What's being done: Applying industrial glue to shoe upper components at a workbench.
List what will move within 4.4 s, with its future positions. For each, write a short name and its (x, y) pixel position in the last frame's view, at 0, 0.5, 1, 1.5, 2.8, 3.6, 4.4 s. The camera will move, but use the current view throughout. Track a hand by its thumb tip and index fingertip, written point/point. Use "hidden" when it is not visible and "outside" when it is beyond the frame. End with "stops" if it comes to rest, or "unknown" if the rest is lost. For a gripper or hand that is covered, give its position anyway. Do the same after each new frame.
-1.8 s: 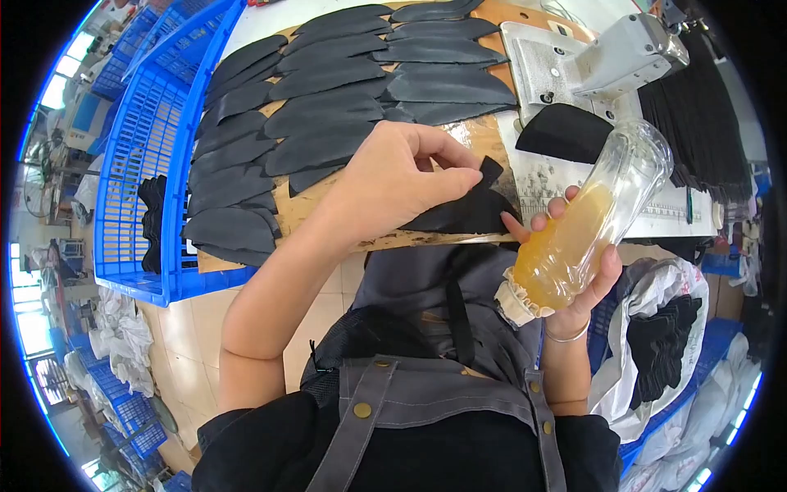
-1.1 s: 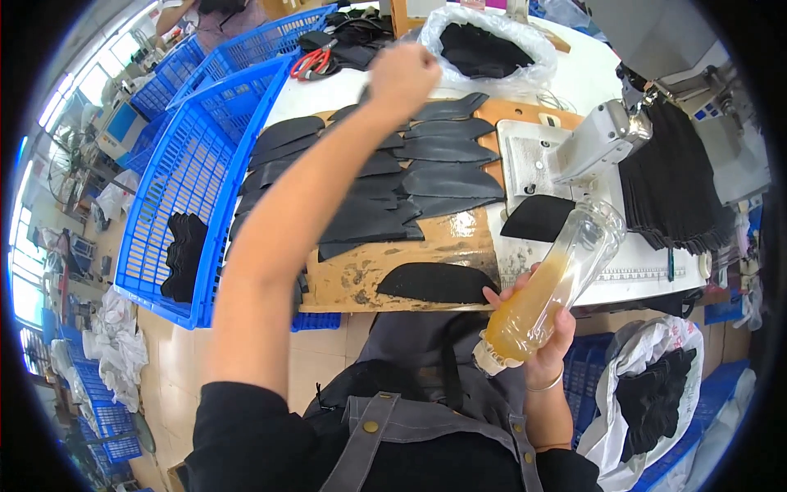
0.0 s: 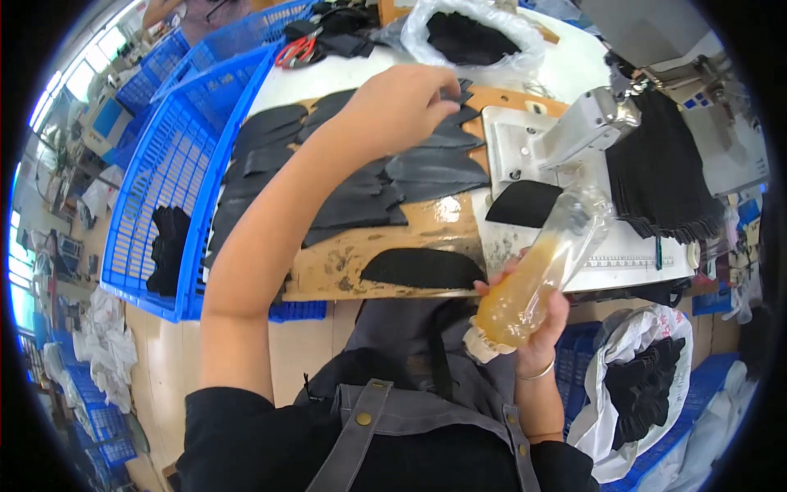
clear plastic glue bottle: (541, 271) (503, 220) (442, 216) (574, 233) (613, 298) (537, 275) (532, 269)
black curved shoe piece: (423, 267) (423, 267) (423, 267) (423, 267) (431, 269) (362, 210) (431, 106)
left hand: (449, 110)/(444, 93) (368, 299)/(365, 281) (364, 299)/(359, 282) (367, 299)/(362, 280) (463, 297)/(462, 281) (344, 195)/(338, 198) (453, 115)/(445, 113)
right hand: (558, 291)/(522, 250) (418, 276)/(460, 197) (367, 279)/(379, 232) (500, 267)/(548, 225) (597, 311)/(610, 268) (547, 297)/(515, 250) (542, 288)/(509, 250)

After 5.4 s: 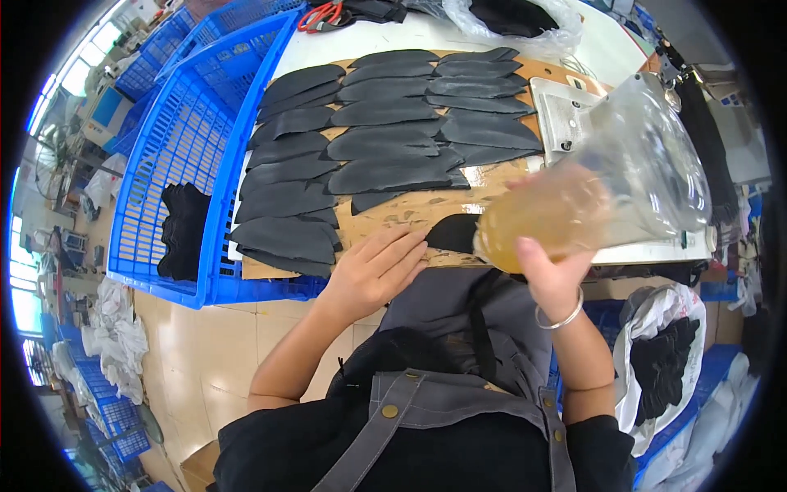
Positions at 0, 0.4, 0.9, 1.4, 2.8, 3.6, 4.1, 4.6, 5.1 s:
clear plastic glue bottle: (590, 193) (520, 190) (637, 207) (543, 224) (625, 248) (667, 290) (654, 259) (640, 253) (595, 235)
black curved shoe piece: (457, 232) (457, 232) (457, 232) (457, 232) (457, 232) (457, 232) (506, 221) (503, 219) (497, 220)
left hand: (413, 262)/(423, 247) (418, 270)/(420, 251) (413, 262)/(419, 248) (414, 264)/(417, 252) (470, 258)/(457, 238) (444, 249)/(430, 240) (517, 234)/(522, 195) (512, 228)/(514, 209) (513, 224)/(513, 209)
right hand: (519, 238)/(566, 166) (437, 242)/(473, 164) (571, 244)/(618, 197) (460, 271)/(470, 215) (537, 269)/(590, 210) (634, 296)/(671, 251) (654, 281)/(649, 226) (640, 281)/(621, 224) (612, 249)/(576, 209)

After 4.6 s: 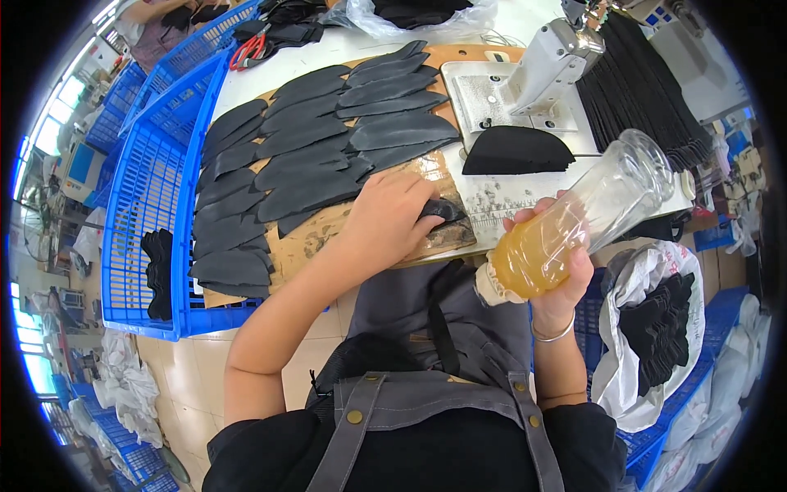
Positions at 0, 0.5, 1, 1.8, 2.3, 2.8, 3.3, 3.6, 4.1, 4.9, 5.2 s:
clear plastic glue bottle: (578, 219) (521, 210) (520, 205) (518, 202) (514, 204) (612, 224) (629, 251) (626, 253) (628, 264) (606, 247) (601, 244)
black curved shoe piece: (424, 214) (417, 217) (341, 172) (398, 99) (388, 113) stops
stack of black curved shoe pieces: (518, 151) (518, 151) (518, 151) (518, 151) (518, 151) (518, 151) (519, 167) (535, 174) (551, 168) (404, 202) (414, 200)
left hand: (434, 221)/(431, 202) (434, 217)/(428, 203) (320, 164)/(318, 160) (415, 112)/(407, 111) (396, 123)/(376, 112) (435, 202)/(430, 166) (514, 187)/(509, 145) (514, 197)/(519, 150) (535, 192)/(542, 138) (405, 234)/(402, 177) (413, 234)/(416, 169)
right hand: (580, 250)/(554, 191) (541, 222)/(498, 186) (538, 222)/(497, 185) (533, 213)/(493, 188) (537, 213)/(495, 186) (645, 252)/(605, 186) (651, 275)/(625, 220) (648, 277)/(622, 223) (654, 290)/(629, 233) (634, 272)/(598, 214) (629, 270)/(593, 214)

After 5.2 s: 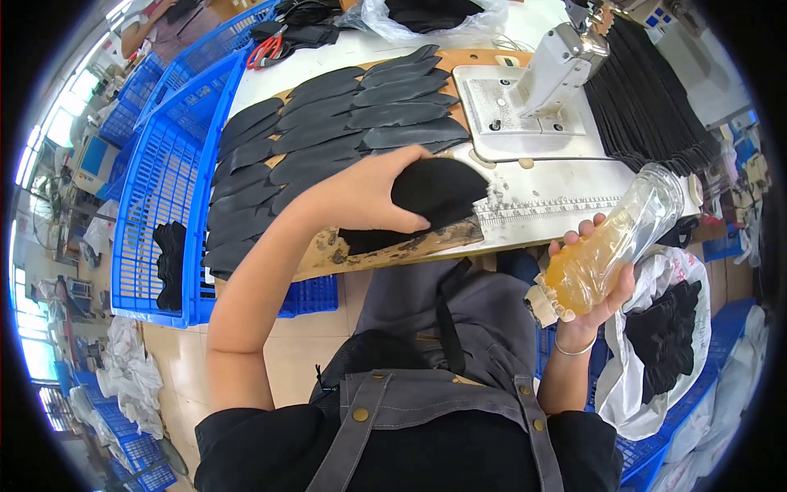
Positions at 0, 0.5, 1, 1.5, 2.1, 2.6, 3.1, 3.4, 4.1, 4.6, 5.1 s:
clear plastic glue bottle: (606, 244) (605, 243) (602, 237) (489, 133) (364, 157) (492, 106) (383, 152) (544, 156) (602, 201) (559, 204) (559, 209)
stack of black curved shoe pieces: (424, 196) (426, 206) (428, 211) (427, 222) stops
black curved shoe piece: hidden hidden hidden (380, 216) (380, 216) (380, 216) (380, 216) (380, 216) (438, 201) stops
left hand: (423, 229)/(427, 167) (412, 236)/(426, 173) (414, 241)/(426, 180) (346, 257)/(348, 244) (342, 257)/(341, 242) (349, 256)/(349, 246) (348, 257)/(345, 248) (350, 256)/(345, 248) (442, 233)/(437, 183) (445, 223)/(441, 180) (454, 237)/(450, 190)
right hand: (633, 269)/(598, 214) (630, 267)/(594, 213) (632, 263)/(594, 205) (439, 201)/(463, 107) (341, 244)/(347, 157) (425, 201)/(454, 127) (349, 258)/(363, 173) (447, 226)/(483, 149) (597, 228)/(578, 176) (580, 231)/(528, 182) (577, 236)/(532, 188)

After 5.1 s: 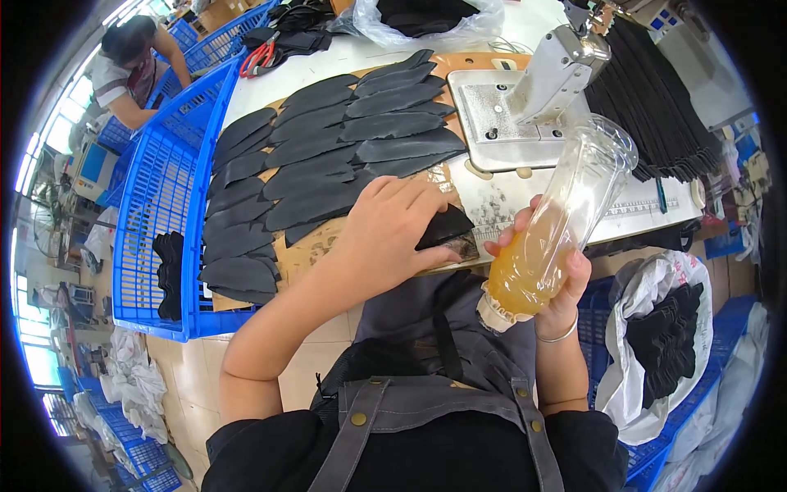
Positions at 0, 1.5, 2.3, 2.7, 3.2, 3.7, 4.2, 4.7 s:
clear plastic glue bottle: (557, 224) (528, 205) (526, 206) (531, 213) (535, 214) (532, 215) (431, 130) (351, 164)
black curved shoe piece: (434, 221) (181, 124) (258, 123) (259, 124) (261, 121) (249, 126) stops
left hand: (449, 253)/(444, 206) (151, 112)/(154, 120) (262, 115)/(251, 117) (263, 110)/(252, 119) (253, 112)/(240, 117) (233, 106)/(230, 111) (347, 278)/(343, 257) (342, 282)/(338, 262)
right hand: (575, 253)/(529, 201) (555, 232)/(507, 181) (549, 236)/(504, 183) (552, 243)/(508, 190) (552, 246)/(511, 191) (559, 250)/(513, 190) (360, 230)/(388, 128) (325, 272)/(320, 184)

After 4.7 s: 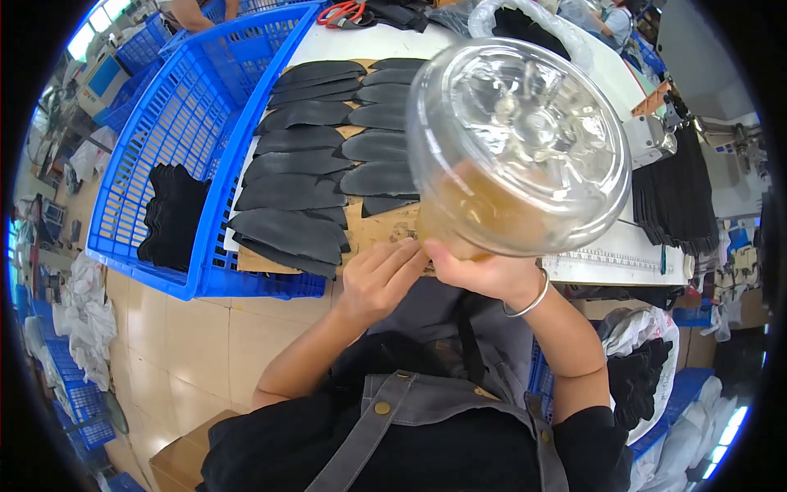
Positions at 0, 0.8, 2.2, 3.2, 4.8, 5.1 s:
clear plastic glue bottle: (510, 160) (650, 225) (643, 267) (604, 243) (585, 162) (476, 154)
black curved shoe piece: (491, 229) (491, 229) (528, 226) (268, 52) (345, 81) (345, 81)
left hand: (414, 267)/(422, 246) (415, 257)/(427, 246) (521, 251)/(522, 209) (269, 36)/(257, 40) (416, 269)/(429, 248) (414, 265)/(420, 251)
right hand: (432, 253)/(470, 165) (578, 232)/(627, 183) (631, 286)/(627, 246) (619, 275)/(589, 222) (504, 230)/(544, 146) (431, 250)/(460, 162)

